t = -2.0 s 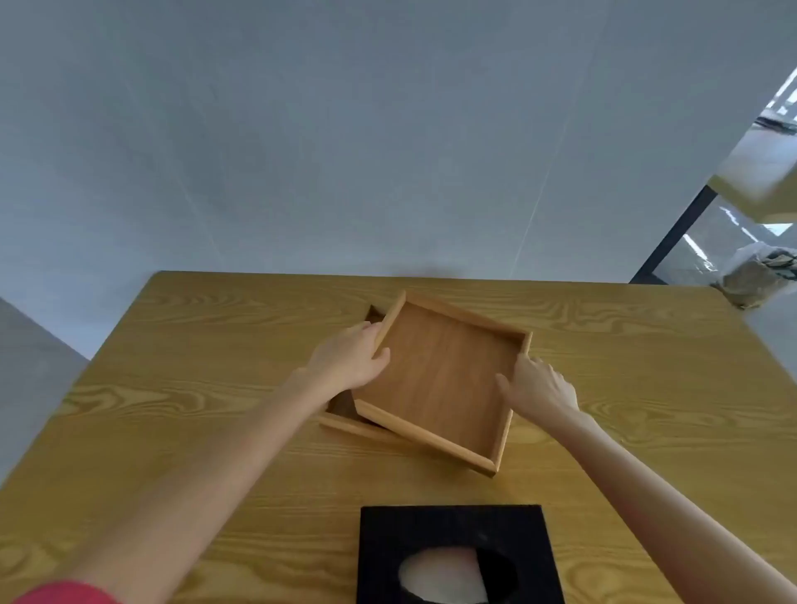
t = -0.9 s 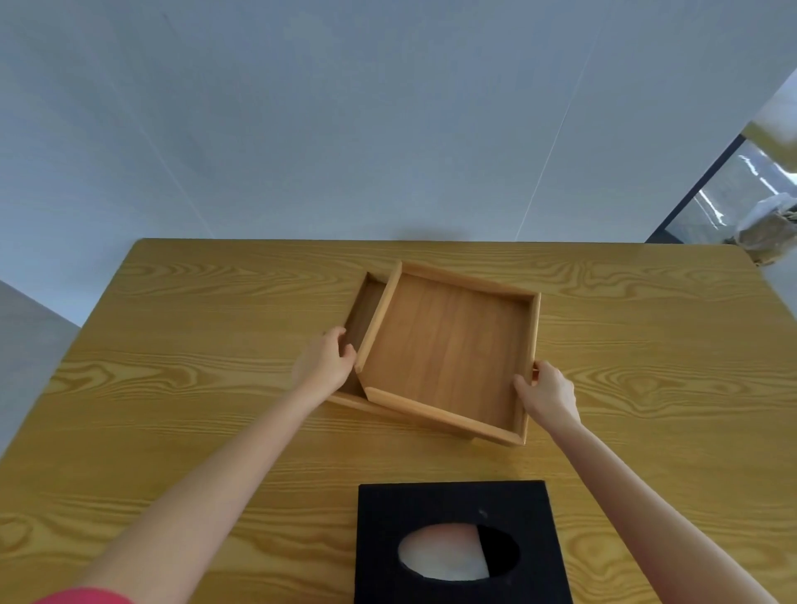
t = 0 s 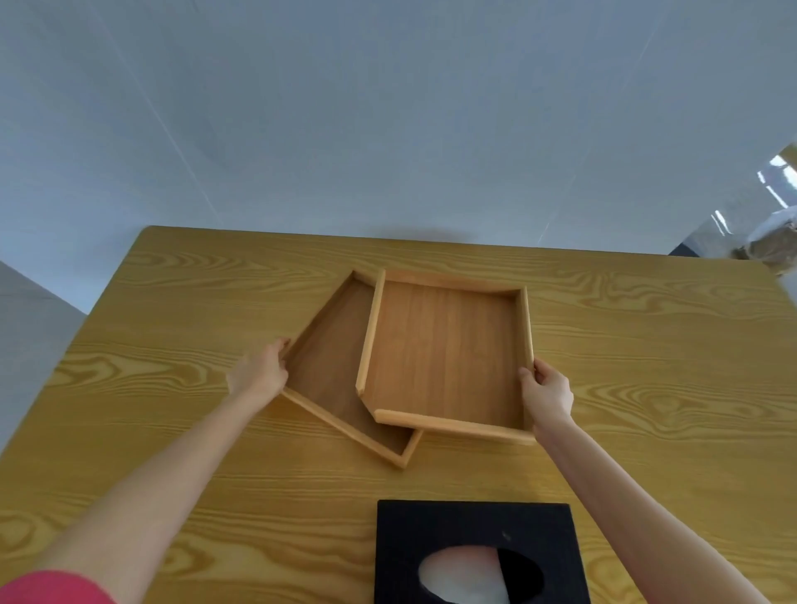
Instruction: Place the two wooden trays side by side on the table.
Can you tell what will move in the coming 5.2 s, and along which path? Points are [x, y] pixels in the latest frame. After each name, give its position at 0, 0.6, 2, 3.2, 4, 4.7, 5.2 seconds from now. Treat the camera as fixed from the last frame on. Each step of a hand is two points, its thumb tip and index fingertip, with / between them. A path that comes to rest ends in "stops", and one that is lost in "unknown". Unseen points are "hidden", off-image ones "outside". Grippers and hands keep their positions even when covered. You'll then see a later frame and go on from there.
square wooden tray: [447, 355] [475, 310] [462, 302] [472, 296] stops
square wooden tray: [345, 369] [310, 368] [301, 355] [301, 355] [303, 358] [326, 327] [328, 292]
left hand: [278, 354]/[283, 332] [217, 330]/[234, 306] [407, 319]/[406, 292] [449, 343]/[453, 315] [334, 419]/[337, 386] [308, 385]/[324, 370] [303, 344]/[326, 326]
right hand: [529, 368]/[528, 358] [539, 317]/[549, 314] [470, 348]/[478, 322] [509, 351]/[496, 325] [366, 397]/[353, 388] [360, 379]/[348, 371] [359, 337]/[350, 332]

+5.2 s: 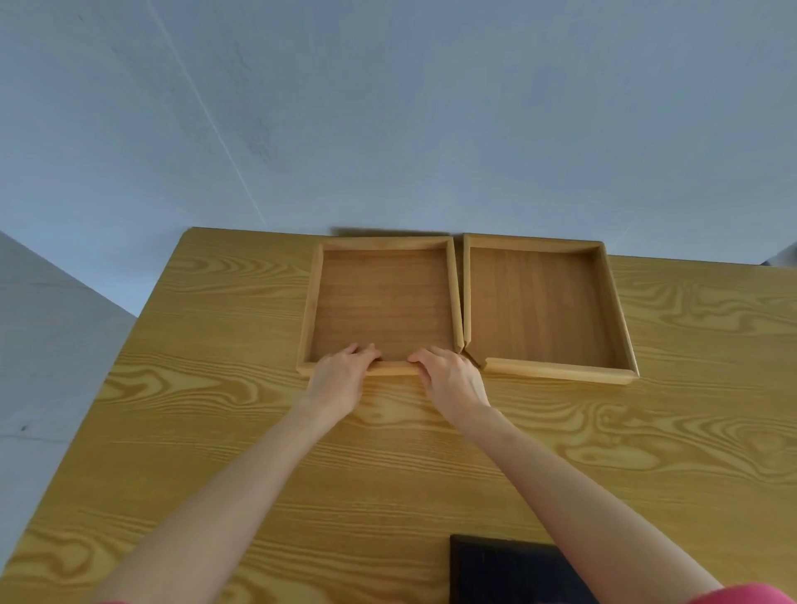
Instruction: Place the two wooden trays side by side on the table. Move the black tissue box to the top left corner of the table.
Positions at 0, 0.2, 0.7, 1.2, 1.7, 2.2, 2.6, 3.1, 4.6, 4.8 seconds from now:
black tissue box: [517, 574] [517, 574] [517, 574] [517, 574] [517, 574] [547, 584] [527, 540] [480, 454] [355, 434] [299, 426]
left hand: [359, 364]/[381, 343] [357, 350]/[381, 332] [384, 355]/[393, 335] [382, 355]/[400, 328] [479, 455]/[472, 403] outside/[496, 518] [502, 566]/[481, 484] [456, 456]/[433, 396] [237, 476]/[244, 448] [160, 463]/[174, 438]
right hand: [421, 359]/[409, 352] [419, 350]/[409, 343] [489, 371]/[489, 331] [519, 369]/[510, 337] [535, 456]/[542, 399] outside/[558, 539] [563, 556]/[536, 495] [505, 450]/[491, 402] [423, 464]/[417, 438] [341, 447]/[338, 420]

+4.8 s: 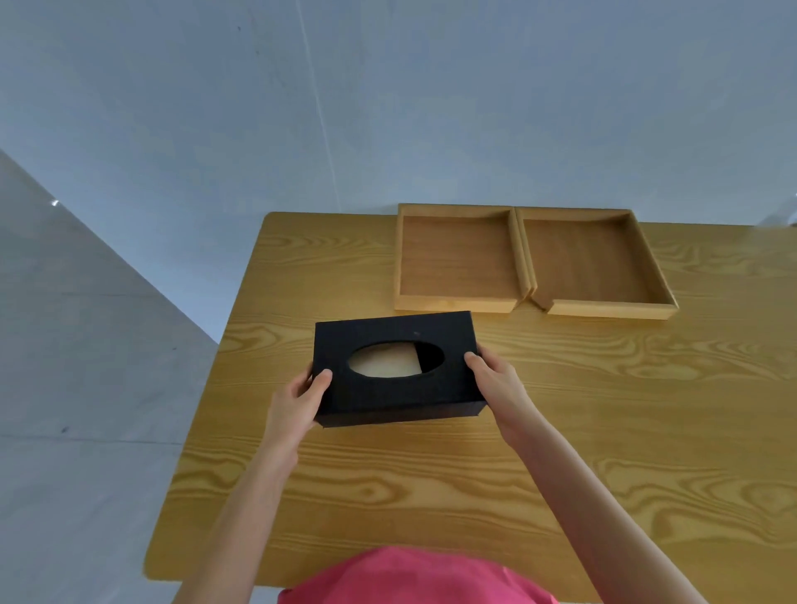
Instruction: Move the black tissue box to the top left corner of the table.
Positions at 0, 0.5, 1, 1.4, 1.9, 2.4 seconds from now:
black tissue box: [397, 366] [335, 346] [338, 292] [338, 247] [335, 243] [333, 239]
left hand: [330, 368]/[324, 358] [239, 330]/[242, 326] [251, 263]/[260, 261] [259, 215]/[266, 213] [258, 206]/[267, 207] [260, 204]/[259, 207]
right hand: [469, 352]/[456, 338] [372, 319]/[371, 309] [364, 256]/[368, 252] [360, 209]/[360, 207] [357, 208]/[368, 209] [355, 208]/[369, 210]

